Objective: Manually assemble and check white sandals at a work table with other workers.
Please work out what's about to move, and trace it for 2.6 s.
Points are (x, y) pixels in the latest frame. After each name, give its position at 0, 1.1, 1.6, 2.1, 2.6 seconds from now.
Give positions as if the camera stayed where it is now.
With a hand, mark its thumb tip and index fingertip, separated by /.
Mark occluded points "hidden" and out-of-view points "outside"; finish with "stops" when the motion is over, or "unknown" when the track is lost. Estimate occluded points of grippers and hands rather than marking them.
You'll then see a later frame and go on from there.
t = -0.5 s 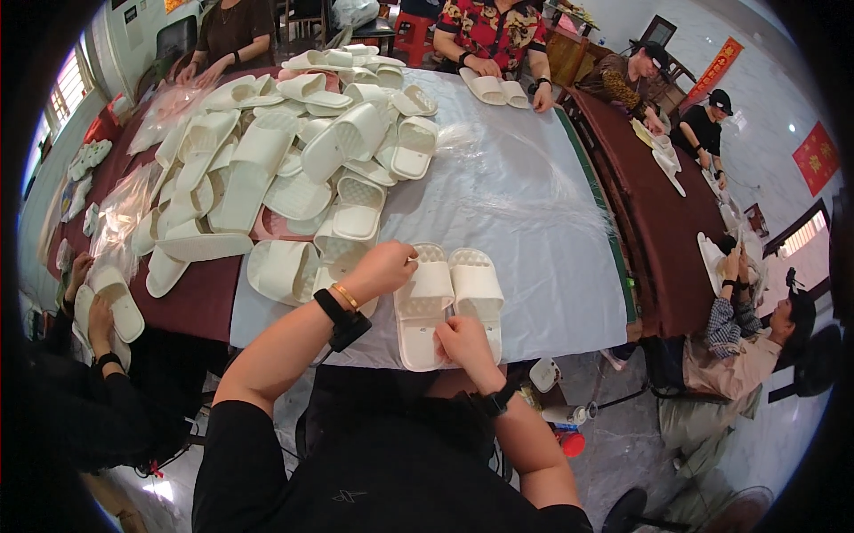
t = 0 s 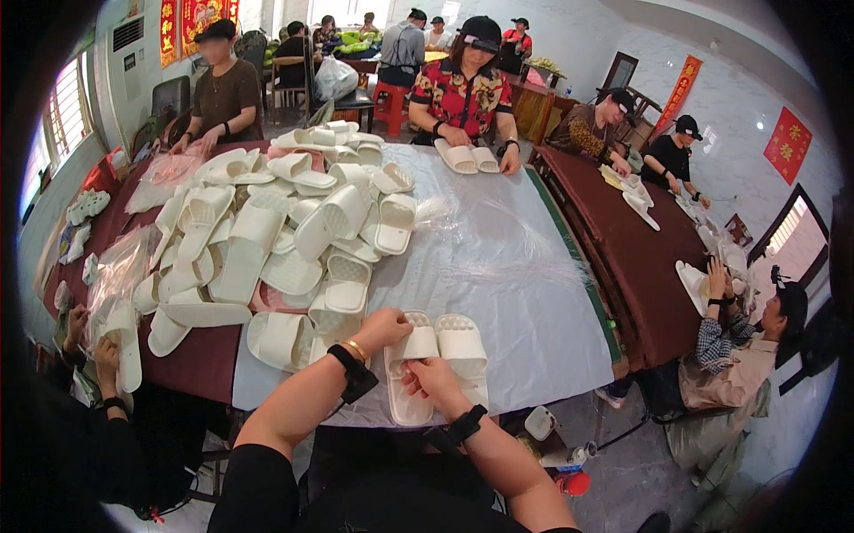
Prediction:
thin clear plastic tie: (404, 352) (409, 346) (463, 349) (458, 359) (461, 358)
left hand: (411, 326)/(402, 328) (416, 313)/(413, 315) (451, 311)/(447, 310) (458, 332)/(455, 330) (459, 332)/(456, 331)
right hand: (411, 362)/(403, 368) (412, 374)/(406, 380) (483, 391)/(481, 386) (462, 395)/(457, 390) (475, 393)/(470, 387)

